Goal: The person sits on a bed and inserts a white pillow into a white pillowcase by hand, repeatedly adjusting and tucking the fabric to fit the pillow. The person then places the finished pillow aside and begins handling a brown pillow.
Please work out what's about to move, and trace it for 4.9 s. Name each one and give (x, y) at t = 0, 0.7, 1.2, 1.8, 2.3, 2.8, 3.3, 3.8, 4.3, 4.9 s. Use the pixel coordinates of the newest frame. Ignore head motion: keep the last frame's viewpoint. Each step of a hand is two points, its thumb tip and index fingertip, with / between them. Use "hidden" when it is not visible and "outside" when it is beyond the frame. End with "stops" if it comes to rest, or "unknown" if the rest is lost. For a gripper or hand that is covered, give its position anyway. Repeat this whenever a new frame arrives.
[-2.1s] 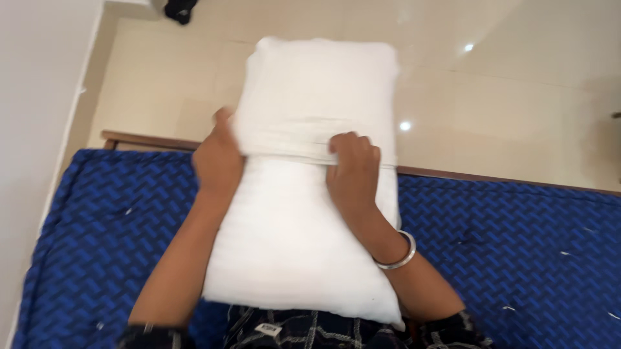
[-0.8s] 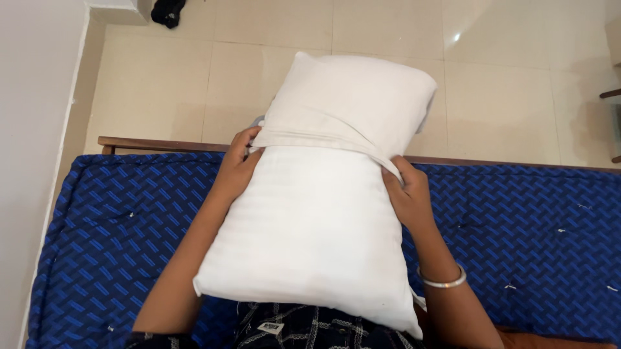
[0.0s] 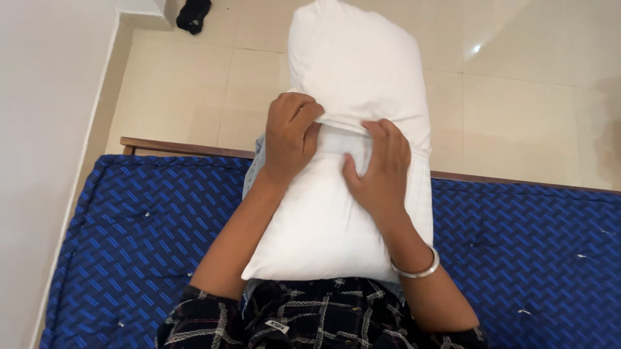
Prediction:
white pillow: (325, 199) (325, 202) (318, 223) (313, 254) (339, 234) (342, 221) (374, 81) (336, 82) (338, 74) (320, 49)
white pillowcase: (357, 73) (332, 86) (302, 107) (327, 118) (330, 103) (350, 85) (405, 114) (328, 199) (329, 190) (357, 178)
left hand: (319, 119)/(318, 111) (280, 135)/(281, 147) (288, 205)/(276, 209) (264, 89)/(239, 92) (231, 81)/(251, 70) (268, 23)/outside (224, 88)/(229, 70) (261, 173)/(259, 155) (257, 131)/(247, 129) (279, 184)/(298, 187)
right hand: (347, 157)/(366, 120) (340, 155)/(379, 118) (342, 162)/(344, 141) (314, 226)/(326, 224) (462, 92)/(462, 93) (433, 27)/(440, 3) (459, 136)/(472, 121) (400, 250)/(404, 223) (388, 171)/(402, 174) (422, 177)/(423, 184)

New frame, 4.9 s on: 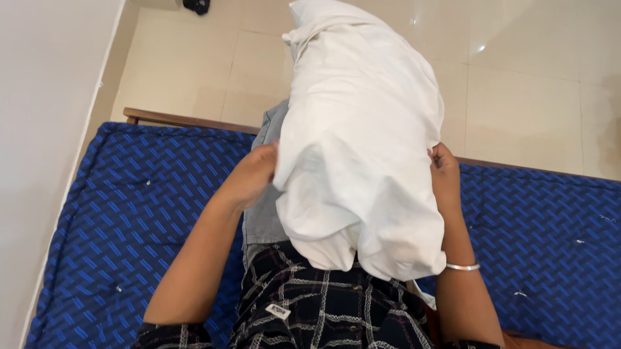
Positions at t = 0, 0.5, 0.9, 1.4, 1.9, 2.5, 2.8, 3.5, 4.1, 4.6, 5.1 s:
white pillow: (330, 15) (321, 18) (355, 1) (345, 37) (330, 33) (325, 37) (311, 47) (317, 7) (312, 52) (318, 34) outside
white pillowcase: (361, 150) (340, 146) (341, 145) (336, 163) (330, 175) (326, 163) (334, 172) (321, 153) (307, 178) (307, 175) (434, 149)
left hand: (284, 150)/(302, 154) (266, 159)/(279, 154) (206, 142)/(214, 164) (284, 126)/(264, 123) (276, 172)/(263, 116) (307, 86)/(302, 65) (306, 108)/(305, 91) (311, 34)/(300, 35) (275, 82)/(262, 82) (269, 69)/(245, 57) (367, 19)/(364, 3)
right hand: (426, 154)/(427, 160) (412, 172)/(402, 180) (423, 208)/(410, 210) (416, 208)/(404, 213) (395, 99)/(398, 84) (362, 77)/(370, 69) (373, 66)/(385, 33) (378, 50)/(370, 50) (363, 90)/(368, 72) (378, 78)/(363, 75) (382, 25)/outside

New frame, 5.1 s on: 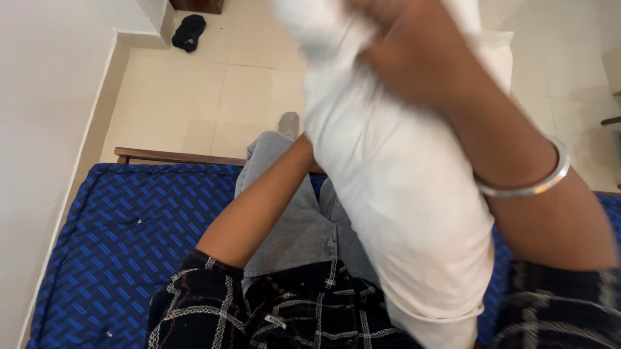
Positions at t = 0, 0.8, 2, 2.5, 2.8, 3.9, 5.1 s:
white pillow: (325, 39) (254, 184) (248, 240) (246, 203) (251, 196) (336, 195) (287, 147)
white pillowcase: (408, 184) (381, 174) (368, 156) (362, 170) (353, 173) (365, 69) (350, 88)
left hand: (338, 69)/(336, 53) (181, 163)/(197, 151) (291, 163)/(284, 140) (216, 156)/(178, 129) (215, 183)/(187, 152) (322, 189)/(315, 177) (339, 155)/(342, 138)
right hand: (349, 83)/(330, 58) (317, 122)/(334, 117) (234, 152)/(241, 150) (298, 124)/(303, 121) (272, 105)/(287, 118) (243, 99)/(249, 111) (372, 145)/(361, 142)

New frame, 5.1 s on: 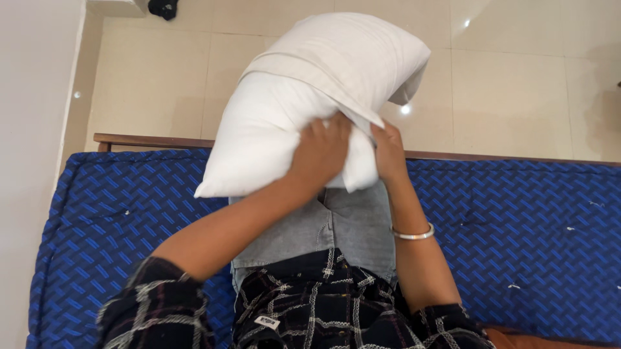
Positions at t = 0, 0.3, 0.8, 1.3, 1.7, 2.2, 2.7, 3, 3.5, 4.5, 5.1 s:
white pillow: (277, 131) (263, 121) (292, 157) (333, 180) (318, 163) (387, 178) (306, 154) (310, 147) (286, 140) (274, 173) (293, 195)
white pillowcase: (344, 60) (355, 71) (353, 76) (358, 53) (353, 37) (332, 77) (315, 67) (319, 62) (340, 62) (341, 90) (347, 87)
left hand: (334, 139)/(336, 119) (326, 128)/(321, 117) (251, 122)/(216, 91) (310, 176)/(298, 123) (285, 236)/(295, 164) (334, 161)/(340, 145) (235, 209)/(242, 170) (276, 219)/(246, 147) (335, 159)/(343, 119) (325, 214)/(358, 190) (255, 163)/(234, 137)
right hand: (371, 125)/(359, 122) (347, 155)/(345, 154) (360, 198)/(359, 169) (326, 104)/(320, 79) (333, 68)/(330, 71) (292, 180)/(288, 179) (346, 136)/(355, 108) (392, 119)/(390, 114) (387, 120)/(374, 118) (358, 145)/(370, 147) (330, 150)/(337, 154)

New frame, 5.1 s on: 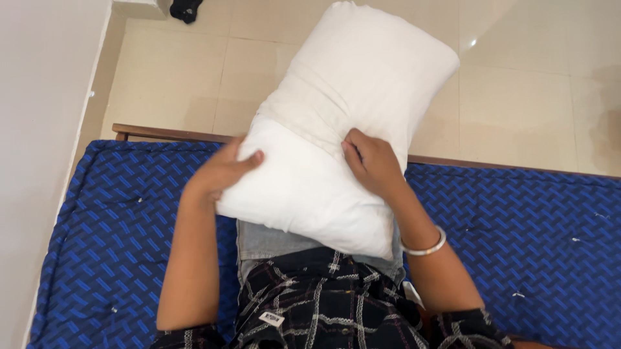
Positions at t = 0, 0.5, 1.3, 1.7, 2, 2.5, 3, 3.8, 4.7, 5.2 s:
white pillow: (306, 184) (313, 171) (274, 159) (317, 144) (341, 159) (374, 164) (311, 160) (287, 131) (343, 138) (267, 161)
white pillowcase: (364, 82) (361, 32) (361, 90) (371, 67) (387, 74) (407, 75) (370, 57) (353, 63) (369, 21) (358, 72)
left hand: (271, 152)/(252, 126) (311, 132)/(330, 110) (358, 144)/(365, 90) (344, 198)/(350, 143) (365, 228)/(385, 185) (391, 225)/(384, 159) (356, 183)/(391, 159) (349, 147)/(349, 122) (334, 161)/(358, 137) (346, 161)/(371, 126)
right hand: (344, 142)/(350, 147) (386, 101)/(426, 65) (336, 182)/(317, 183) (418, 128)/(416, 127) (432, 161)/(424, 142) (439, 122)/(440, 118) (428, 134)/(404, 120) (342, 143)/(350, 138) (417, 74)/(457, 32) (338, 152)/(334, 123)

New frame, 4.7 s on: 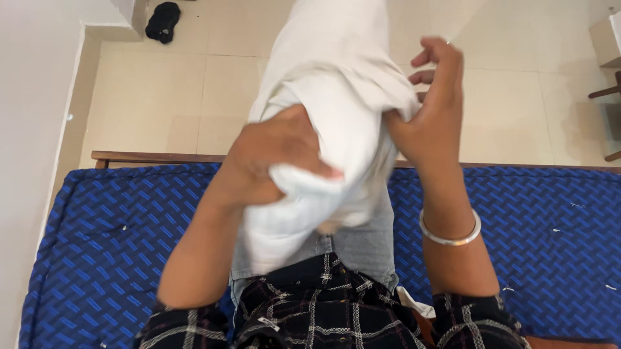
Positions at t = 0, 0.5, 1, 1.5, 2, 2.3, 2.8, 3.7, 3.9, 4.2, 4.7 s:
white pillow: (320, 160) (249, 185) (270, 177) (329, 224) (319, 194) (314, 186) (360, 184) (303, 187) (297, 189) (287, 166) (255, 138)
white pillowcase: (335, 48) (331, 93) (333, 90) (354, 125) (326, 93) (313, 106) (294, 122) (295, 110) (295, 113) (305, 102) (308, 89)
left hand: (313, 184)/(333, 160) (328, 178)/(349, 143) (313, 213)/(341, 179) (264, 192)/(252, 181) (290, 171)/(280, 139) (264, 154)/(270, 145) (335, 223)/(321, 222) (228, 184)/(219, 169) (334, 234)/(361, 214) (352, 169)/(378, 148) (330, 128)/(345, 110)
right hand: (387, 93)/(419, 54) (319, 170)/(312, 143) (382, 136)/(379, 132) (412, 225)/(410, 187) (390, 198)/(407, 147) (292, 230)/(291, 177) (256, 197)/(253, 151) (372, 171)/(377, 146) (380, 175)/(376, 145) (394, 132)/(384, 129) (370, 135)/(359, 144)

